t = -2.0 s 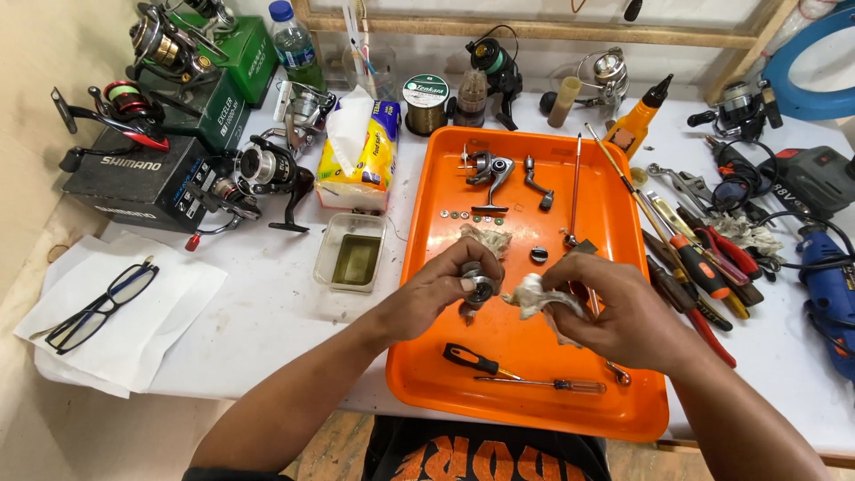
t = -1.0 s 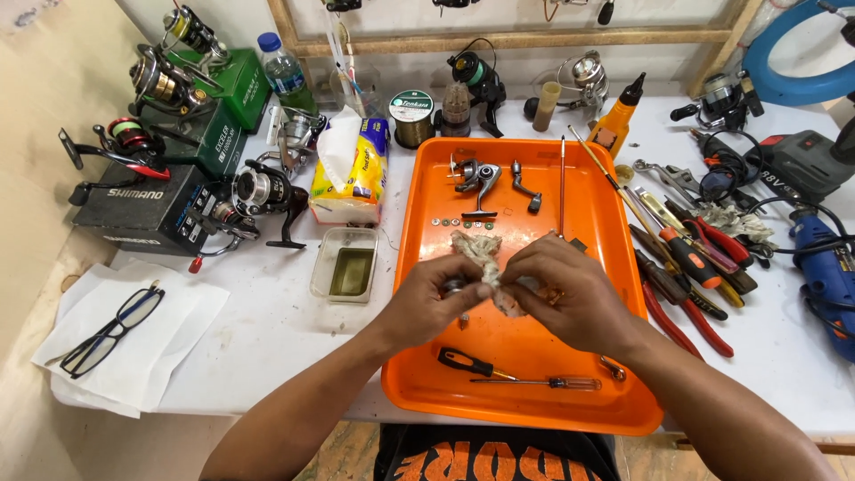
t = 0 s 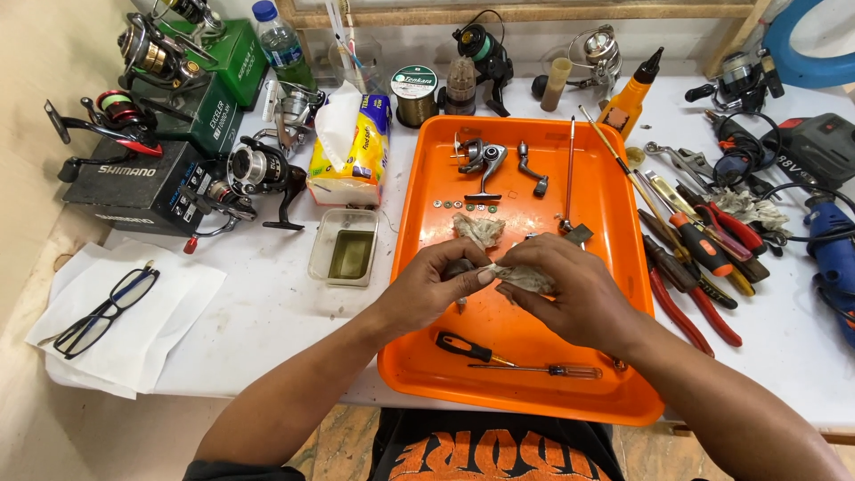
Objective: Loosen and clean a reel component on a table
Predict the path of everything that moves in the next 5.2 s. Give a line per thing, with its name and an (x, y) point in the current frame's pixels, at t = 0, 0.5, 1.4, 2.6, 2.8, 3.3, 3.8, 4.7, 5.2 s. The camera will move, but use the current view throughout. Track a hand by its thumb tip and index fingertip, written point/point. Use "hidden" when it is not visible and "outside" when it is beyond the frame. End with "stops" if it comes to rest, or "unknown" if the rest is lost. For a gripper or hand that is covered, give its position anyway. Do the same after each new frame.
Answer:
silver reel spool: (461, 270) (482, 275) (481, 271) (493, 295) (496, 287) (504, 284) (488, 281) (510, 282) (510, 284)
crumpled stained white tissue: (521, 278) (525, 292) (527, 292) hidden hidden (546, 297) (530, 328) (532, 320) (532, 320)
left hand: (491, 273)/(494, 272) (476, 270)/(497, 247) (493, 287)/(482, 255) (489, 276)/(500, 295) (492, 285)/(503, 278) (498, 296)/(501, 285) (495, 306)/(484, 264) (504, 302)/(504, 265) (505, 304)/(504, 263)
right hand: (510, 282)/(503, 262) (506, 277)/(502, 279) (506, 288)/(495, 278) (508, 296)/(510, 295) (510, 289)/(515, 287) (520, 287)/(516, 285) (513, 321)/(509, 307) (525, 302)/(516, 258) (520, 299)/(514, 259)

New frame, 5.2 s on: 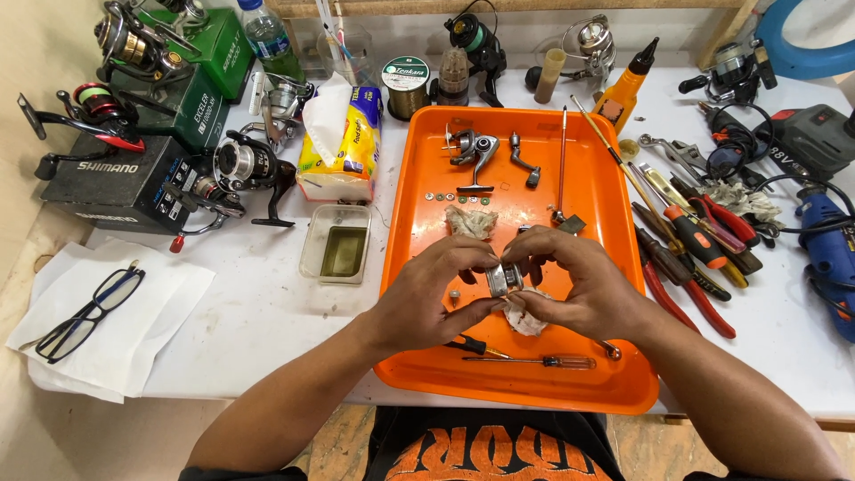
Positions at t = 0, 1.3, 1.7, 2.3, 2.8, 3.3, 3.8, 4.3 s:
silver reel spool: (504, 279) (509, 279) (512, 277) (507, 282) (489, 247) (454, 237) (470, 268) (485, 280)
small dark sandpaper piece: (570, 226) (570, 226) (570, 226) (570, 226) (563, 233) (556, 240) (550, 231) (502, 270)
right hand: (514, 295)/(507, 254) (523, 289)/(511, 256) (524, 288)/(514, 255) (515, 295)/(505, 262) (491, 262)/(487, 224) (565, 240)/(556, 229) (548, 234)/(544, 228) (509, 264)/(495, 257)

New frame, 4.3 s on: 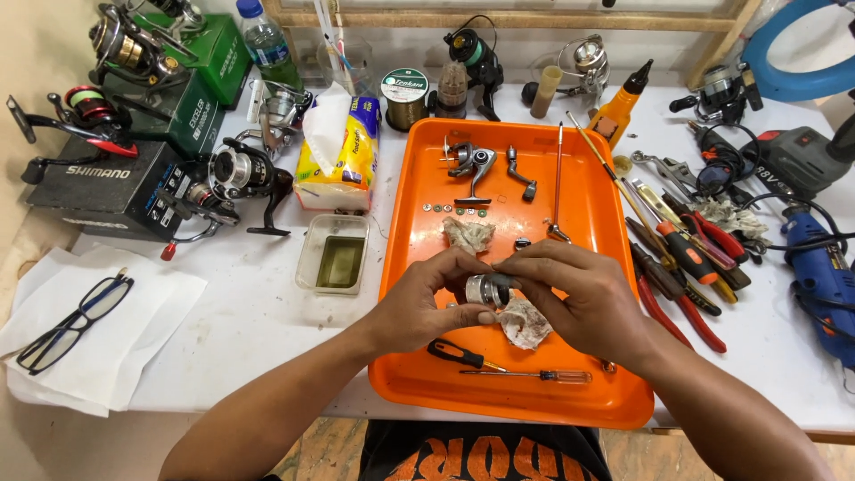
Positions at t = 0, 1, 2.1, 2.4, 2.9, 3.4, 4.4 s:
silver reel spool: (486, 290) (487, 290) (499, 309) (498, 302) (485, 291) (487, 299) (493, 293)
small dark sandpaper piece: (504, 281) (517, 318) (537, 313) (532, 329) (511, 323) (508, 327) (516, 319)
left hand: (492, 320)/(493, 272) (494, 304)/(491, 269) (501, 320)/(515, 282) (485, 307)/(509, 265) (488, 296)/(508, 276) (504, 310)/(510, 288) (497, 311)/(501, 279)
right hand: (512, 274)/(498, 267) (509, 294)/(508, 287) (517, 297)/(513, 301) (518, 301)/(513, 298) (501, 301)/(498, 299) (495, 307)/(499, 306) (501, 298)/(505, 295)

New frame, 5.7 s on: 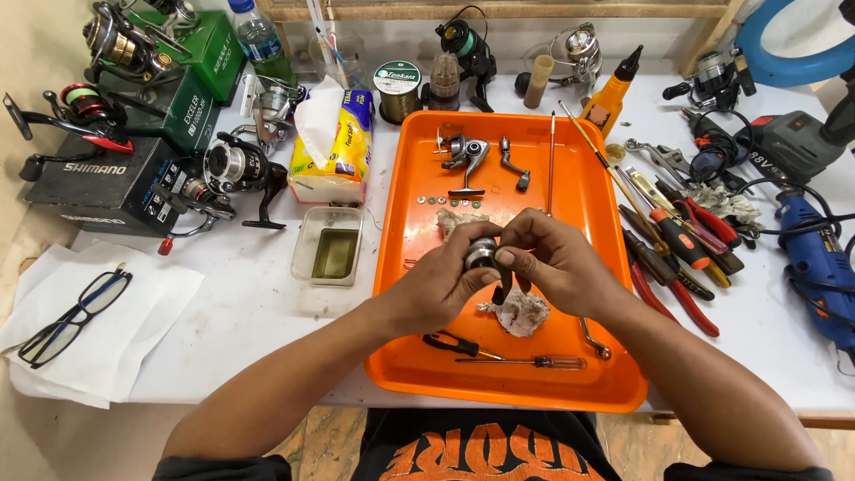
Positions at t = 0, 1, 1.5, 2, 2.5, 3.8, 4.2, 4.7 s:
small dark sandpaper piece: (504, 278) (510, 276) (500, 273) (508, 273) (499, 270) (502, 288) (529, 250) (523, 279)
left hand: (496, 271)/(499, 229) (499, 275)/(506, 223) (505, 286)/(506, 217) (501, 281)/(500, 213) (504, 285)/(501, 213) (495, 272)/(496, 219) (485, 265)/(491, 227) (498, 275)/(501, 234)
right hand: (507, 253)/(504, 252) (499, 252)/(505, 252) (497, 252)/(514, 244) (498, 251)/(506, 238) (494, 251)/(508, 239) (497, 257)/(498, 261) (539, 223)/(530, 224) (516, 249)/(514, 238)

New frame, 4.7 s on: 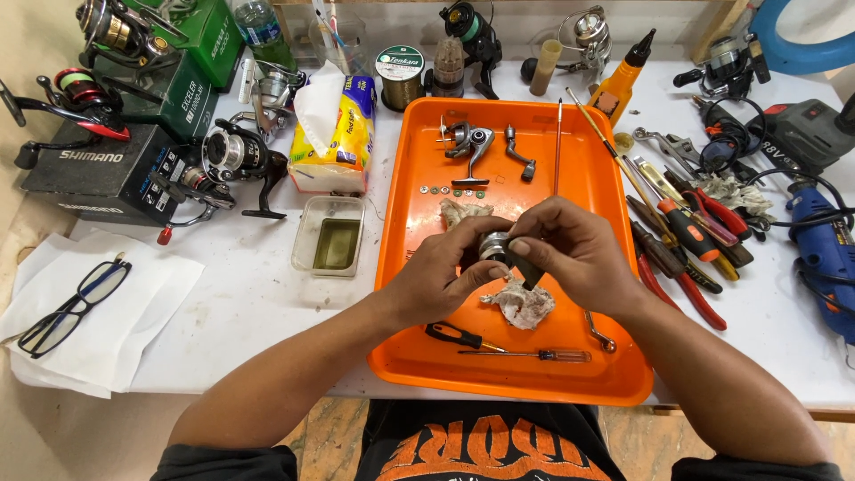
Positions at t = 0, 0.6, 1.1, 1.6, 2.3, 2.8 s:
small dark sandpaper piece: (528, 269) (517, 251) (533, 274) (483, 217) (482, 218) (498, 214)
left hand: (502, 265)/(506, 223) (509, 276)/(495, 243) (509, 276)/(506, 235) (508, 273)/(480, 229) (504, 271)/(476, 237) (494, 256)/(487, 220)
right hand: (521, 238)/(519, 227) (517, 234)/(514, 229) (511, 241)/(509, 228) (517, 242)/(502, 233) (496, 264)/(494, 231) (504, 259)/(506, 225)

